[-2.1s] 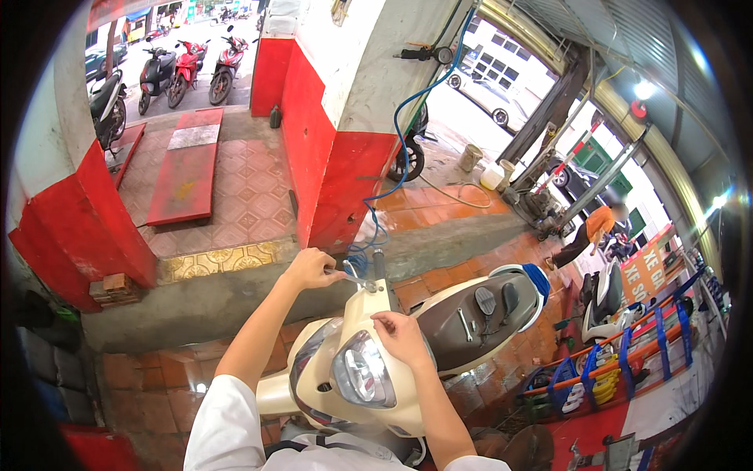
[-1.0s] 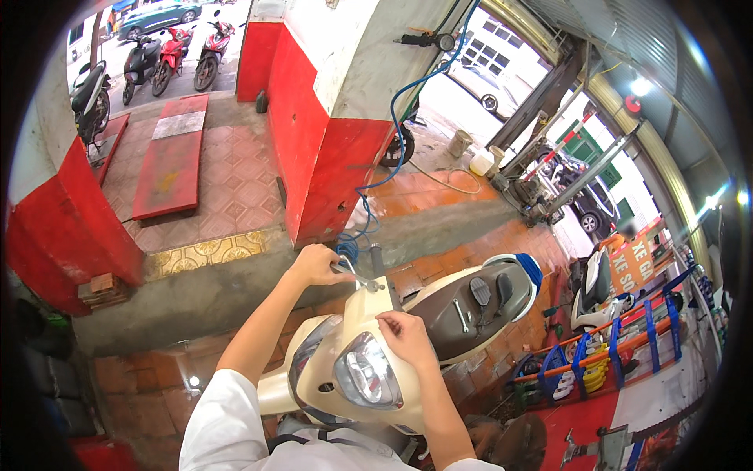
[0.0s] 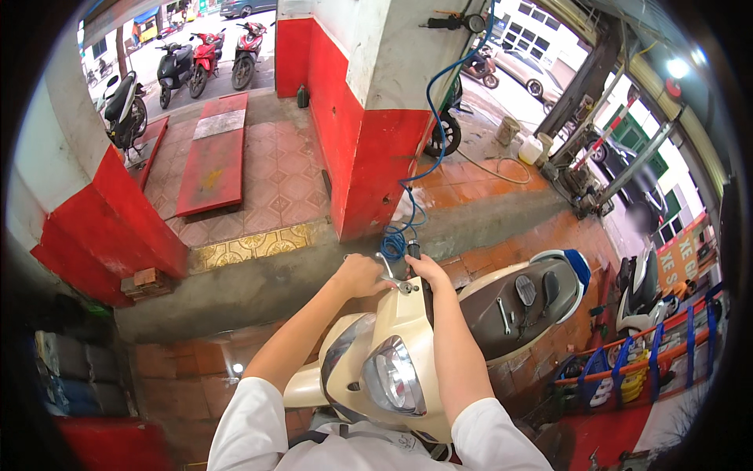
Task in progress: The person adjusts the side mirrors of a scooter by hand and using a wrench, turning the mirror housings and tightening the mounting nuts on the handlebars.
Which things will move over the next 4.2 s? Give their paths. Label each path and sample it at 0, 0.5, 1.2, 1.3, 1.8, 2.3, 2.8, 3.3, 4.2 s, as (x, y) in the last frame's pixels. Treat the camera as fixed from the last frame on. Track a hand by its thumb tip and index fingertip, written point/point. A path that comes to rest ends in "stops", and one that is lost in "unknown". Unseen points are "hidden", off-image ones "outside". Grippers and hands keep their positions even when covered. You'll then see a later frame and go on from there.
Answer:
large silver open-end wrench: (388, 280) (385, 284) (404, 275) (405, 272) (402, 269) (407, 239) (434, 258) (439, 283) (436, 278)
small metal mirror mounting bolt: (405, 287) (401, 292) (392, 287) (392, 287) (388, 289) (403, 286) stops
left hand: (394, 289)/(369, 282) (389, 291)/(362, 286) (411, 295)/(407, 279) (414, 294)/(409, 282) (406, 293)/(399, 285) (382, 258)/(382, 247) (411, 296)/(412, 272) stops
right hand: (404, 258)/(405, 265) (396, 258)/(401, 264) (401, 257)/(406, 266) (404, 257)/(408, 267) (398, 259)/(407, 267) (408, 231)/(401, 233) (424, 250)/(425, 265) (426, 281)/(436, 290) (426, 275)/(432, 282)

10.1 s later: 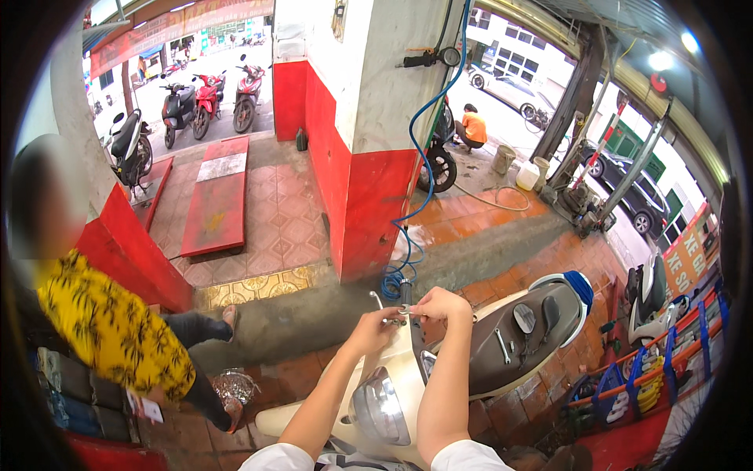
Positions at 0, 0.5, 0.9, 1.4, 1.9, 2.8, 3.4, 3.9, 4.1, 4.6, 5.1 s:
large silver open-end wrench: (424, 311) (422, 310) (423, 312) (422, 309) (424, 305) (406, 335) (541, 397) (522, 366) (518, 356) (516, 347) (515, 402)
small metal mirror mounting bolt: (391, 320) (391, 323) (389, 321) (390, 322) (386, 309) (382, 336) (541, 392) (523, 359) (519, 350) stops
left hand: (403, 329)/(400, 314) (405, 328)/(403, 316) (405, 325)/(399, 315) (401, 327)/(401, 318) (387, 313)/(384, 305) (384, 331)/(401, 326) (501, 404)/(496, 398) (481, 390)/(476, 385) (476, 388)/(472, 385) (474, 386)/(470, 385) (483, 390)/(478, 386)
right hand: (410, 312)/(416, 317) (411, 310)/(418, 316) (414, 310)/(420, 317) (412, 310)/(419, 317) (411, 305)/(417, 312) (388, 340)/(393, 337) (531, 393)/(532, 392) (514, 364)/(516, 367) (513, 353)/(516, 354) (512, 345)/(515, 345) (516, 390)/(512, 389)

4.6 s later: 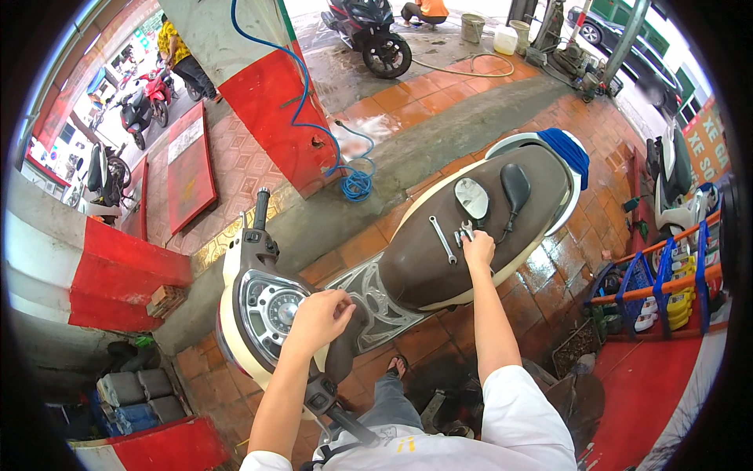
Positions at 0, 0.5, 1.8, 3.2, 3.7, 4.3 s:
large silver open-end wrench: (472, 238) (469, 323) (341, 446) (262, 450) outside (427, 397)
left hand: (350, 309)/(346, 306) (363, 314)/(357, 308) (332, 445)/(337, 444) (233, 408)/(292, 417) (276, 442)/(333, 453) (357, 397)/(362, 388)
right hand: (464, 236)/(472, 236) (467, 302)/(462, 300) (335, 442)/(325, 434) (296, 452)/(289, 454) outside (433, 404)/(420, 395)

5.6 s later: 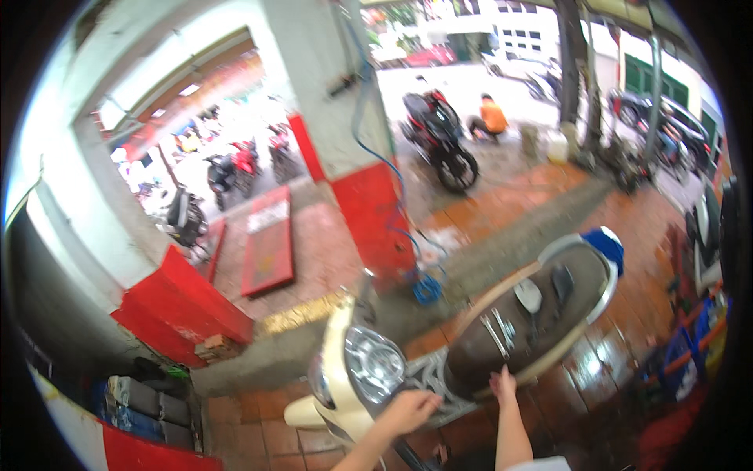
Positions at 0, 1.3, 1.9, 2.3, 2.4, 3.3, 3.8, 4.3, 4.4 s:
right hand: (503, 365)/(490, 375) (406, 460)/(438, 437) (397, 458)/(437, 430) (414, 454)/(445, 429) (407, 455)/(438, 427) stops

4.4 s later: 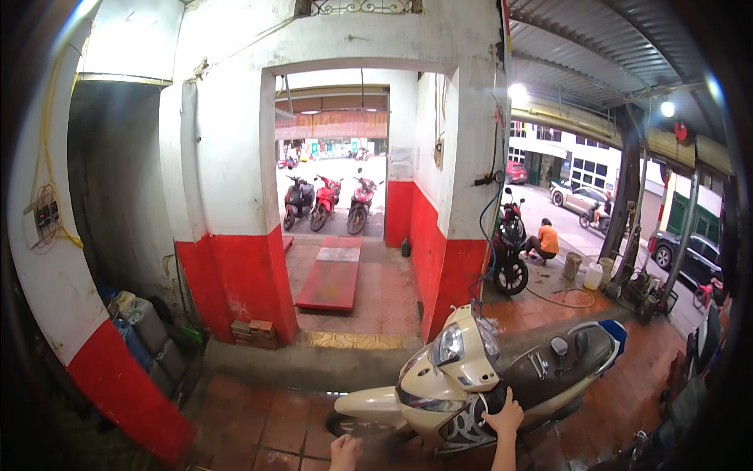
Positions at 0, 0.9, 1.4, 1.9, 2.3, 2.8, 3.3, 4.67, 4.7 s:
left hand: (360, 439)/(350, 448) (355, 445)/(349, 452) (360, 448)/(352, 456) (361, 447)/(353, 456) (365, 444)/(360, 450) (366, 442)/(362, 449) (365, 441)/(351, 448) (379, 452)/(372, 459) (381, 451)/(374, 459)

